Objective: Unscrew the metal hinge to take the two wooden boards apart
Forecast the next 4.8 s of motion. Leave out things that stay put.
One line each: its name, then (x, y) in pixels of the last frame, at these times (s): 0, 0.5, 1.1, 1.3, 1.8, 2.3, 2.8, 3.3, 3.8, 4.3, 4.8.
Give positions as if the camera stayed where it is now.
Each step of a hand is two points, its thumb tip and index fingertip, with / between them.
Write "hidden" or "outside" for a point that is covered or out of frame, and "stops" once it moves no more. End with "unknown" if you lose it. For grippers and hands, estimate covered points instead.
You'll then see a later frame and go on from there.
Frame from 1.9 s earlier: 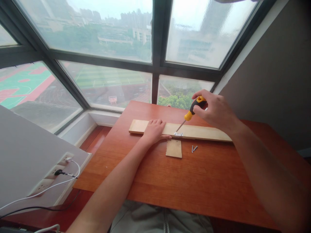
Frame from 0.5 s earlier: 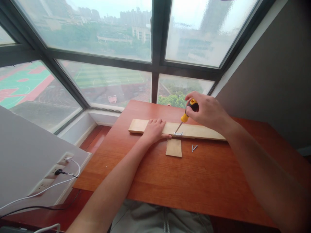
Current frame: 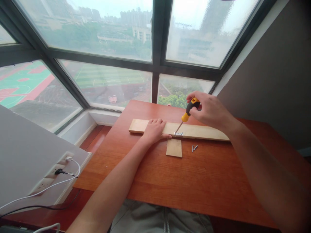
right hand: (191, 108)/(186, 102) (189, 107)/(186, 102) (185, 105)/(185, 104) (187, 109)/(183, 102) (186, 108)/(184, 101) (184, 106)/(184, 102) (185, 105)/(186, 104) (185, 106)/(183, 101) (187, 108)/(182, 99) (186, 107)/(182, 101) (185, 104)/(186, 102)

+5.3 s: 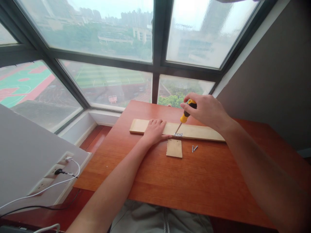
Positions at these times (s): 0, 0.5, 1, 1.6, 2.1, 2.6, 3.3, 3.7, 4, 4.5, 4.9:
yellow and black screwdriver: (184, 118) (185, 118) (185, 118) (185, 117) (183, 118) (184, 118) (181, 110) (195, 122) (199, 133) (198, 132) (202, 132)
right hand: (185, 106)/(185, 103) (186, 105)/(186, 103) (187, 107)/(183, 102) (187, 107)/(186, 101) (186, 111)/(180, 101) (188, 110)/(182, 101) (195, 100)/(192, 87) (189, 110)/(185, 100) (174, 130)/(178, 131) (174, 134)/(177, 133) (183, 132)/(184, 133)

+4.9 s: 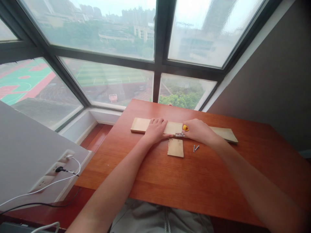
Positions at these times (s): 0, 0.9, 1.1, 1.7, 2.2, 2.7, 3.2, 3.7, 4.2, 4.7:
yellow and black screwdriver: (204, 132) (221, 153) (223, 148) (206, 121) (198, 120) (197, 121) (195, 119) stops
right hand: (185, 131)/(186, 133) (199, 147)/(197, 147) (203, 143)/(199, 141) (209, 104)/(209, 105) (203, 105)/(203, 107) (201, 106)/(202, 108) (194, 105)/(199, 100) (198, 107)/(198, 103) (199, 104)/(199, 98) (197, 106)/(197, 101)

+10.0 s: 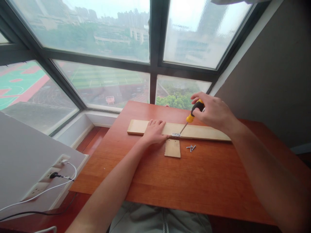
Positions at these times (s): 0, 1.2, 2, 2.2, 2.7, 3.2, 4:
yellow and black screwdriver: (190, 118) (190, 118) (191, 118) (190, 118) (192, 114) (206, 122) (203, 138)
right hand: (194, 109)/(191, 100) (193, 108)/(191, 100) (193, 107)/(192, 100) (193, 108)/(192, 98) (199, 105)/(198, 96) (201, 108)/(199, 101) (181, 133)/(182, 135)

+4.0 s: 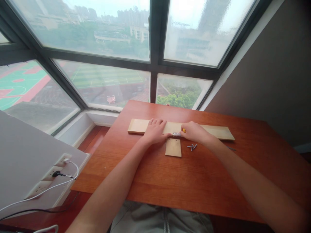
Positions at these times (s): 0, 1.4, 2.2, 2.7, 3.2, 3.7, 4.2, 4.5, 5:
yellow and black screwdriver: (204, 137) (219, 148) (222, 155) stops
silver screw: (181, 133) (193, 143) (195, 145) stops
right hand: (182, 132)/(183, 134) (194, 143)/(194, 145) (199, 147)/(198, 148) stops

